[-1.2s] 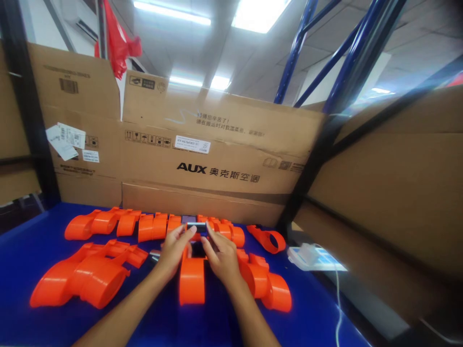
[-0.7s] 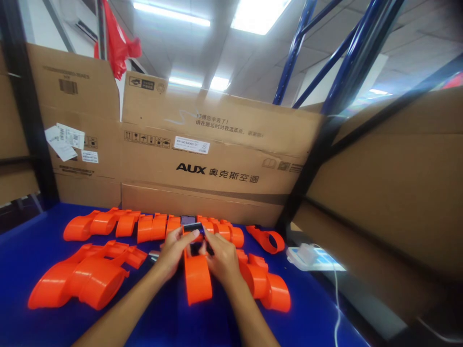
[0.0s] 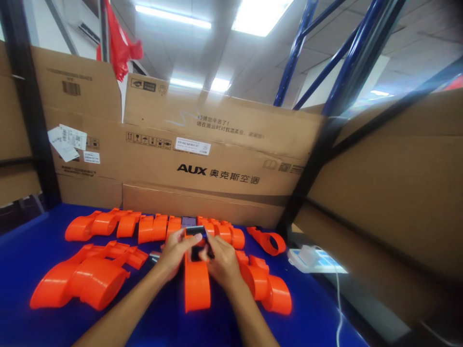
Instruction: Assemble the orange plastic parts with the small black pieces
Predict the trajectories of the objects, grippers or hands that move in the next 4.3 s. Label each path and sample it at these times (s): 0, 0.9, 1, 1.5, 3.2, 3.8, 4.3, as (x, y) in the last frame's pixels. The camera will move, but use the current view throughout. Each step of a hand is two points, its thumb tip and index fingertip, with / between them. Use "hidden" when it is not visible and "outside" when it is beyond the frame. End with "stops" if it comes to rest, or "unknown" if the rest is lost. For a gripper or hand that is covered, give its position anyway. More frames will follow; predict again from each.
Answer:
orange plastic part with ring: (196, 277) (192, 283) (192, 283) (180, 268) (175, 262) (181, 270) (188, 280)
small black piece: (195, 231) (196, 234) (196, 234) (188, 224) (185, 219) (189, 224) (198, 233)
left hand: (200, 235)/(199, 233) (198, 232)/(199, 238) (198, 233)/(199, 238) (187, 222)/(185, 235) (181, 218)/(183, 226) (188, 224)/(189, 229) (198, 233)/(198, 232)
right hand: (208, 245)/(203, 228) (205, 243)/(203, 235) (205, 243)/(203, 235) (226, 229)/(220, 231) (210, 239)/(211, 237) (214, 245)/(213, 248) (205, 239)/(203, 233)

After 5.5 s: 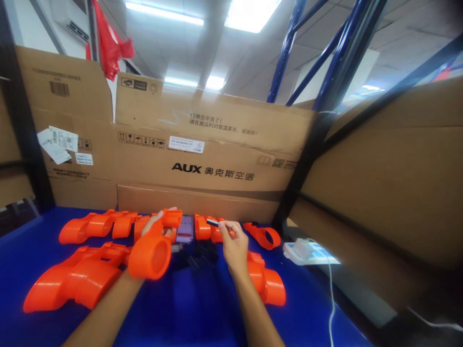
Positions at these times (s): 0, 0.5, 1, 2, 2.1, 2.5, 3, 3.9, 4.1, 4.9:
orange plastic part with ring: (153, 248) (144, 240) (165, 242) (247, 229) (245, 229) (246, 237) stops
orange plastic part with ring: (263, 236) (263, 236) (263, 236) (265, 238) (265, 239) (265, 239) (265, 236) (188, 230) (192, 241) (194, 261)
small black piece: (213, 223) hidden hidden hidden hidden hidden hidden (178, 206) (185, 209) (192, 220)
left hand: (167, 210)/(174, 214) (149, 206)/(157, 220) (166, 209)/(169, 208) (175, 216)/(178, 217) (175, 217)/(178, 221) (178, 218)/(179, 222) (182, 221)/(184, 226) (178, 216)/(180, 215) (183, 220)/(185, 216) (188, 226)/(190, 222)
right hand: (222, 222)/(220, 224) (184, 239)/(184, 244) (187, 231)/(180, 227) (247, 225)/(252, 222) (244, 226)/(249, 222) (257, 217)/(263, 217) (259, 224)/(263, 227) (196, 214)/(192, 215) (201, 215)/(199, 221) (200, 232)/(205, 246)

